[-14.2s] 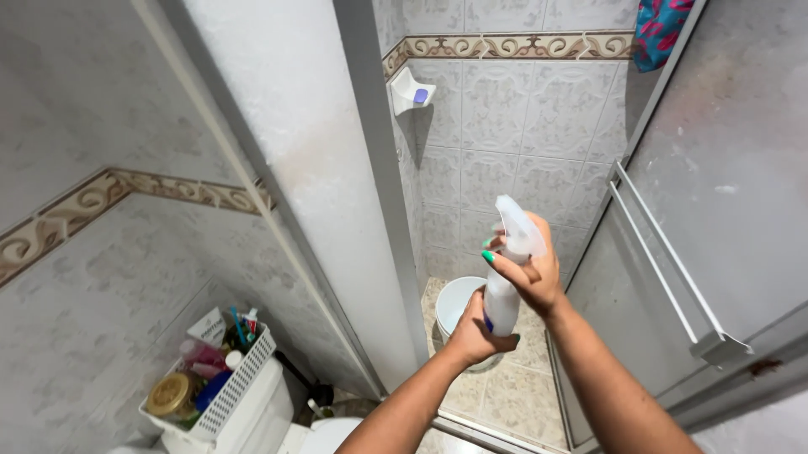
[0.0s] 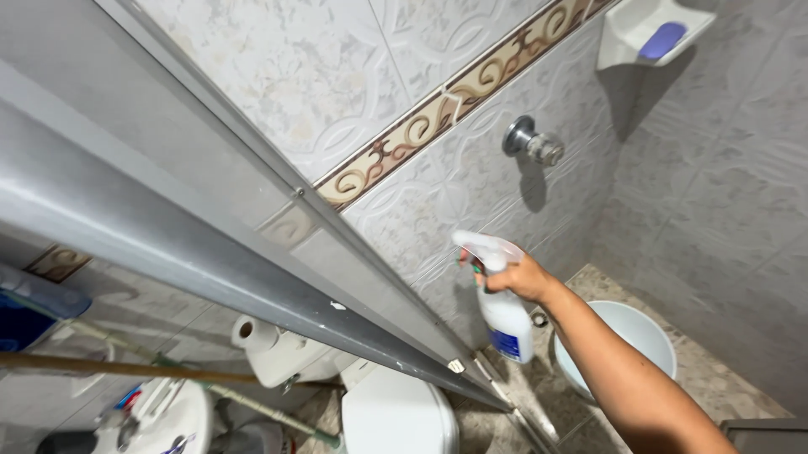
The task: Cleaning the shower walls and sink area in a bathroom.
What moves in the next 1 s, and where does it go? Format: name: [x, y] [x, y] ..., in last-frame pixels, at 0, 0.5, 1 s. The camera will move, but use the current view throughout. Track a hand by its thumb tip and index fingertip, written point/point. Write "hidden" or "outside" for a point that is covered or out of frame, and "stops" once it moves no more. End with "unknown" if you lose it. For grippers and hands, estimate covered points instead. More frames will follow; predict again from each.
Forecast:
white spray bottle with blue label: [501, 306] [475, 288] [497, 297]
right hand: [487, 285]/[461, 250] [448, 268]/[424, 239] [474, 281]/[450, 256]

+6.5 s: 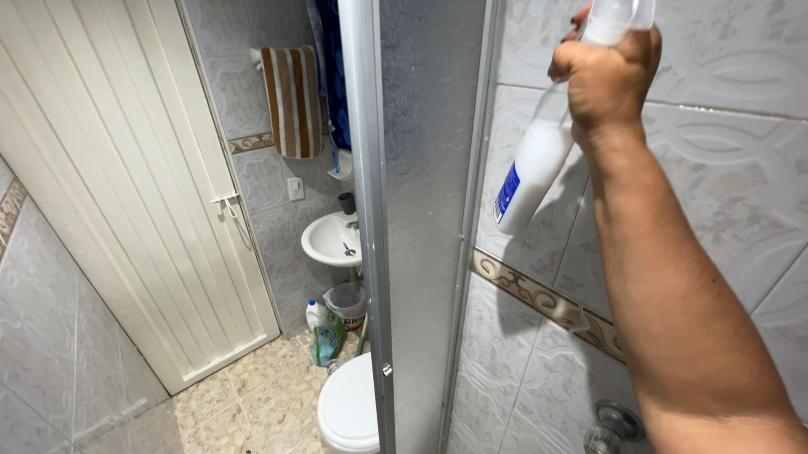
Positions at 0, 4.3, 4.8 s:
white spray bottle with blue label: [545, 141] outside outside
right hand: [558, 63]/[577, 30] outside outside

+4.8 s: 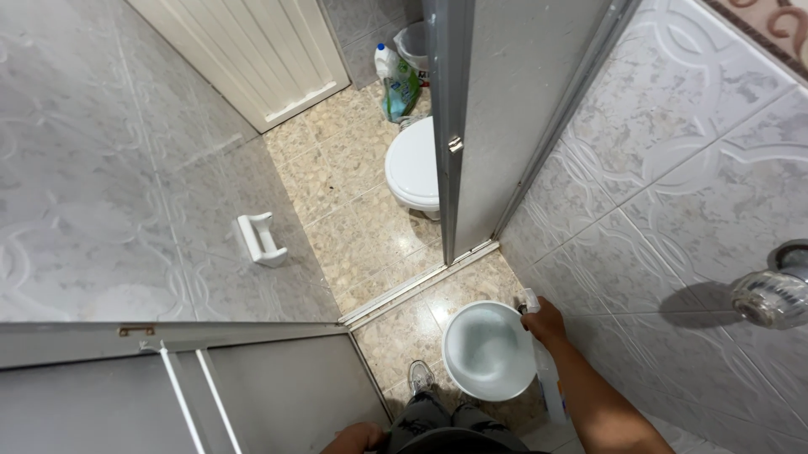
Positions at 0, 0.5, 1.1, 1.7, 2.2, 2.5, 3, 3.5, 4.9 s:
white spray bottle with blue label: [544, 363] [542, 366] [523, 376] [499, 380] [489, 383] [484, 387] [457, 388] [430, 392] [435, 388]
right hand: [524, 324]/[530, 307] [516, 328]/[518, 312] [495, 342]/[495, 325] [468, 349]/[473, 315] [456, 355]/[457, 322] [449, 357]/[449, 333] [429, 371]/[421, 344] [406, 388]/[394, 370] [410, 379]/[403, 364]

